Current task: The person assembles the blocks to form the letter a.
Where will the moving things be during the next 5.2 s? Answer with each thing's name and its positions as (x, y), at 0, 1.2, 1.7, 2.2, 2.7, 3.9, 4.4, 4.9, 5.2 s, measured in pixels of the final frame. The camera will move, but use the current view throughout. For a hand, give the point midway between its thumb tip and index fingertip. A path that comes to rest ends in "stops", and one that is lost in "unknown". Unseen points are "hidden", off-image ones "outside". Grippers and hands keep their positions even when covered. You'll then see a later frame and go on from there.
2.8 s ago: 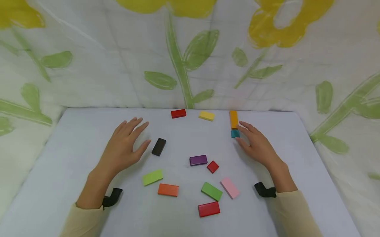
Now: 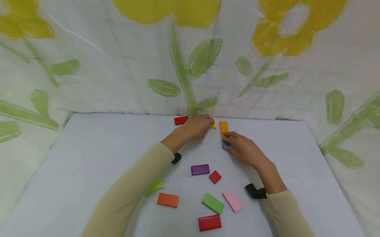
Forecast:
left hand: (209, 127) (209, 124) (211, 125) (210, 125) (209, 126) (177, 115) (182, 120) stops

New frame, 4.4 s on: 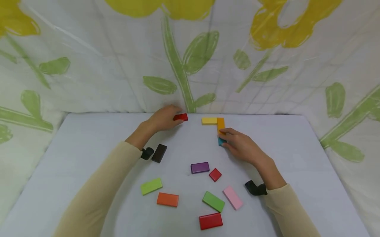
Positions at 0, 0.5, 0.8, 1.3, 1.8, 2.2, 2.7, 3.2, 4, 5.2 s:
red rectangular block: (181, 118) (182, 117) (183, 119) (187, 119) (192, 120) stops
left hand: (180, 118) (181, 120) (182, 121) (186, 121) (192, 122) (196, 122) (196, 122) (196, 122) (197, 122) (200, 125)

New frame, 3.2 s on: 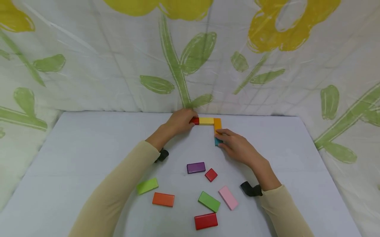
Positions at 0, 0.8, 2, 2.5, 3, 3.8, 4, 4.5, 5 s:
purple rectangular block: (196, 168) (196, 168) (196, 168) (196, 168) (197, 168) (198, 167) (199, 166) (202, 148) (208, 142)
left hand: (193, 122) (194, 122) (197, 125) (195, 157) (196, 168) (197, 169) (198, 167) (201, 149) (206, 142)

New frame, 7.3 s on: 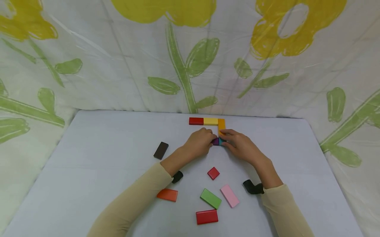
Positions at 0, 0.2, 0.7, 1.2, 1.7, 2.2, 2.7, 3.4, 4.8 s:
right hand: (219, 140) (218, 140) (218, 140) (218, 140) (219, 140) (218, 140) (218, 140) (217, 147) (222, 196)

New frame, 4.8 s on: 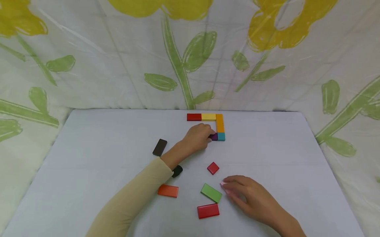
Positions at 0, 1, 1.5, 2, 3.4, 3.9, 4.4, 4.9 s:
pink rectangular block: (229, 190) (232, 190) (233, 173) (224, 152) (222, 148) stops
right hand: (222, 191) (227, 193) (229, 176) (221, 156) (218, 152) (218, 151) (213, 159) (212, 160)

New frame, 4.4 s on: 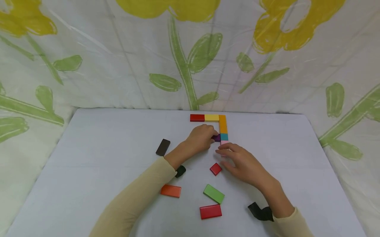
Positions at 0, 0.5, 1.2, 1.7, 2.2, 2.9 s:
left hand: (213, 138) (213, 138) (214, 140) (211, 137) (183, 142) (164, 147)
right hand: (216, 159) (216, 161) (220, 150) stops

